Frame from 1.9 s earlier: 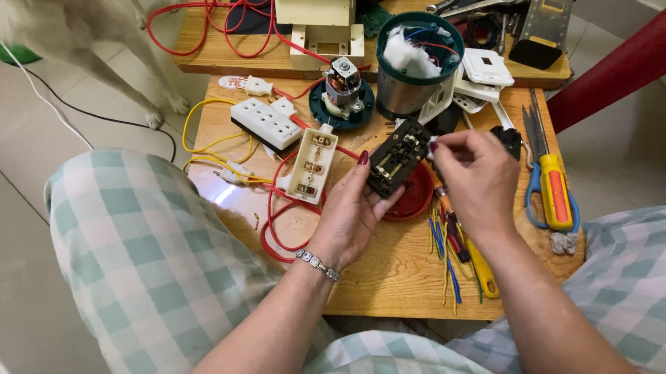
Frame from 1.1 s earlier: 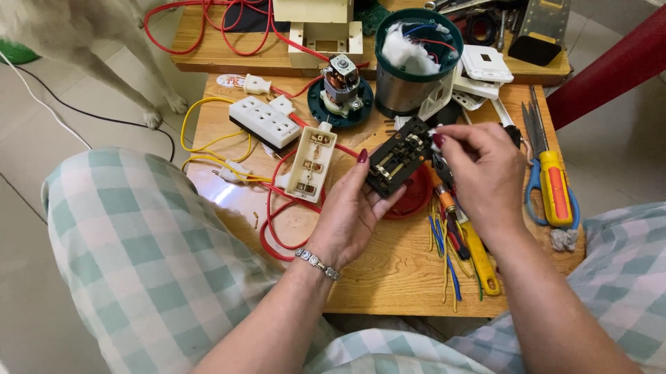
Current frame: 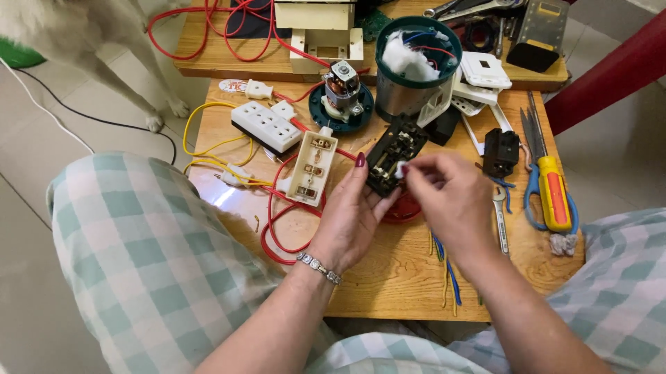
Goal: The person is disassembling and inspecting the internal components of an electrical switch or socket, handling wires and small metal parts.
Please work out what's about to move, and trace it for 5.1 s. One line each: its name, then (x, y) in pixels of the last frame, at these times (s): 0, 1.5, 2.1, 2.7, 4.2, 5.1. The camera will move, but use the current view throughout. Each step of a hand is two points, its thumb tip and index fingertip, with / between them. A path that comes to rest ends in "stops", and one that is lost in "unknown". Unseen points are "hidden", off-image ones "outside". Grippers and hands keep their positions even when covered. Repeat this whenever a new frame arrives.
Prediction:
black switch base with metal contacts: (395, 155) (392, 151) (373, 145) (359, 144) (380, 161) (370, 161)
small white cotton wad: (401, 169) (394, 174) (401, 167) (394, 170) (444, 138) (439, 144)
left hand: (361, 161)/(379, 152) (358, 163)/(371, 155) (365, 164)/(361, 145) (363, 158)/(358, 141) (370, 172)/(367, 156) (362, 174)/(363, 157)
right hand: (411, 174)/(411, 166) (404, 178)/(400, 171) (407, 174)/(408, 167) (406, 177)/(407, 172) (455, 146)/(454, 136) (472, 142)/(467, 134)

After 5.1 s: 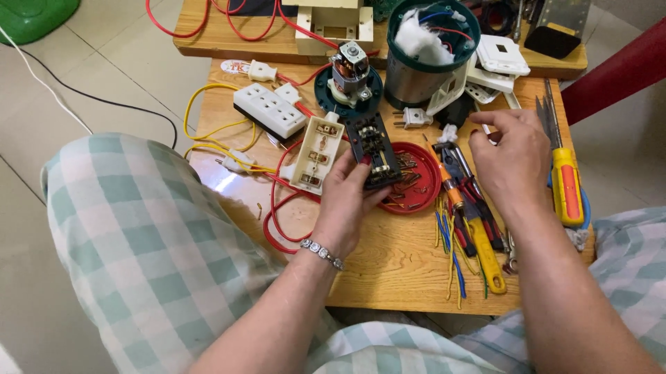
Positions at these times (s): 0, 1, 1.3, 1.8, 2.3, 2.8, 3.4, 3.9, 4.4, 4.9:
black switch base with metal contacts: (374, 152) (413, 154) (416, 153) (411, 160) stops
cream socket housing with brass contacts: (317, 155) (321, 146) (348, 150) (354, 155) stops
white power strip: (270, 111) (270, 111) (270, 111) (270, 111) (270, 111) (270, 111) (270, 111) (286, 111) (290, 106) (290, 106)
yellow electrical cord: (212, 138) (212, 138) (212, 138) (212, 138) (212, 138) (212, 138) (207, 134) (213, 134) (221, 129) (222, 107)
white plug with red cord: (237, 162) (237, 162) (237, 162) (237, 162) (237, 162) hidden hidden (223, 159) (206, 178) (233, 176)
left hand: (365, 165)/(366, 148) (325, 176)/(299, 120) (355, 175)/(330, 124) (318, 152)/(299, 135) (286, 158)/(290, 114) (278, 161)/(242, 143) (278, 143)/(245, 122) (292, 152)/(281, 131) (278, 138)/(236, 129) (273, 116)/(260, 101)
right hand: (480, 133)/(475, 124) (430, 158)/(428, 155) (432, 157)/(431, 155) (427, 164)/(424, 159) (424, 164)/(423, 160) (425, 167)/(425, 160) (424, 169)/(428, 151) stops

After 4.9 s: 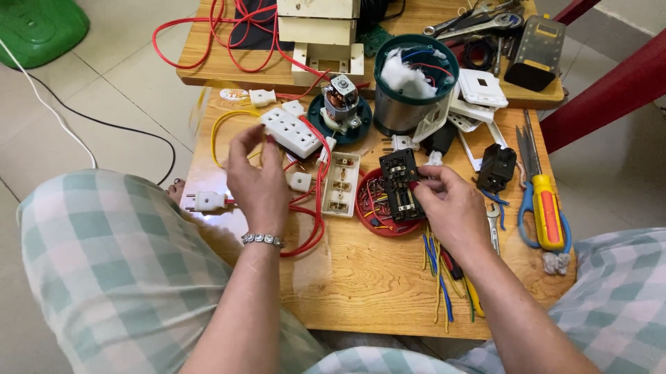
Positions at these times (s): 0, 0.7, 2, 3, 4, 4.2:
yellow electrical cord: (224, 135) (239, 144) (308, 166) (287, 163) (280, 166) (279, 166)
left hand: (272, 141)/(260, 126) (328, 160)/(302, 118) (417, 194)/(418, 177) (391, 186)/(395, 187) (391, 190)/(383, 190) (387, 188)/(387, 185)
right hand: (418, 192)/(419, 174) (431, 184)/(428, 169) (429, 159)/(429, 150) (415, 175)/(411, 172) (464, 158)/(454, 172) (434, 170)/(424, 165)

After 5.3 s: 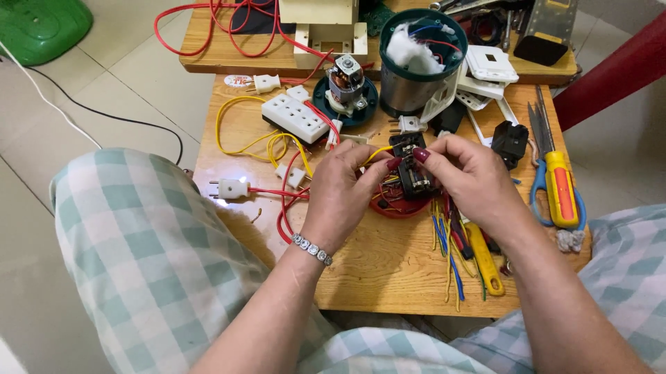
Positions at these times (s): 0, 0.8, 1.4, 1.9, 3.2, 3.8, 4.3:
black switch base with metal contacts: (413, 165) (413, 165) (413, 165) (413, 165) (413, 165) (411, 162) (411, 136)
left hand: (387, 164)/(391, 162) (387, 173)/(389, 169) (399, 172)/(402, 154) (396, 165)/(397, 157) (387, 164)/(387, 152) (377, 165)/(379, 151) (382, 165)/(384, 153)
right hand: (425, 158)/(419, 165) (411, 162)/(408, 154) (427, 151)/(418, 164) (421, 152)/(413, 165) (446, 151)/(440, 165) (399, 195)/(438, 159) (429, 162)/(430, 155)

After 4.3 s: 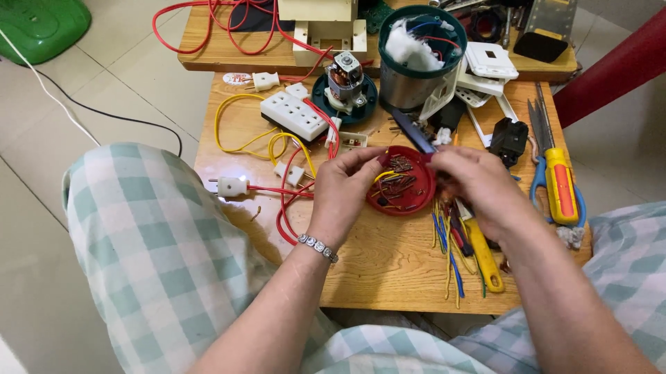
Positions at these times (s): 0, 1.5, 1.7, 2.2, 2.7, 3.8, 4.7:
black switch base with metal contacts: (413, 134) (392, 143) (390, 147) (401, 144) (372, 145) (365, 144) (372, 149)
left hand: (384, 163)/(386, 151) (378, 155)/(381, 141) (368, 156)/(374, 153) (370, 167)/(379, 149) (367, 151)/(361, 151) (358, 159)/(352, 139) (362, 165)/(357, 134)
right hand: (431, 160)/(432, 153) (404, 181)/(408, 152) (400, 188)/(408, 142) (405, 188)/(421, 140) (389, 191)/(402, 142) (432, 174)/(414, 162) (440, 172)/(438, 179)

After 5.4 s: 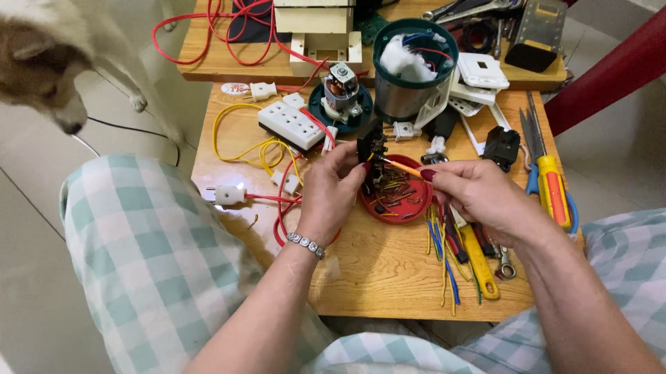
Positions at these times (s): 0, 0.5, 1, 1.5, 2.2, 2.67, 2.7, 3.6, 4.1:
black switch base with metal contacts: (371, 154) (373, 154) (371, 154) (380, 148) (385, 147) (383, 150) (384, 150) (389, 169) (389, 170)
thin orange screwdriver: (409, 170) (414, 166) (407, 167) (434, 168) (430, 169) (435, 171) (436, 171) hidden hidden
left hand: (363, 171)/(367, 144) (362, 172)/(368, 145) (364, 171)/(367, 146) (368, 166)/(374, 138) (375, 166)/(379, 136) (374, 165)/(377, 138) (374, 166)/(376, 138) (381, 180)/(377, 154) (381, 179)/(376, 156)
right hand: (438, 180)/(423, 174) (434, 180)/(420, 165) (430, 185)/(417, 168) (440, 189)/(426, 165) (450, 191)/(435, 171) (449, 194)/(434, 168) (447, 196)/(432, 168) (408, 152)/(400, 132) (415, 169)/(410, 160)

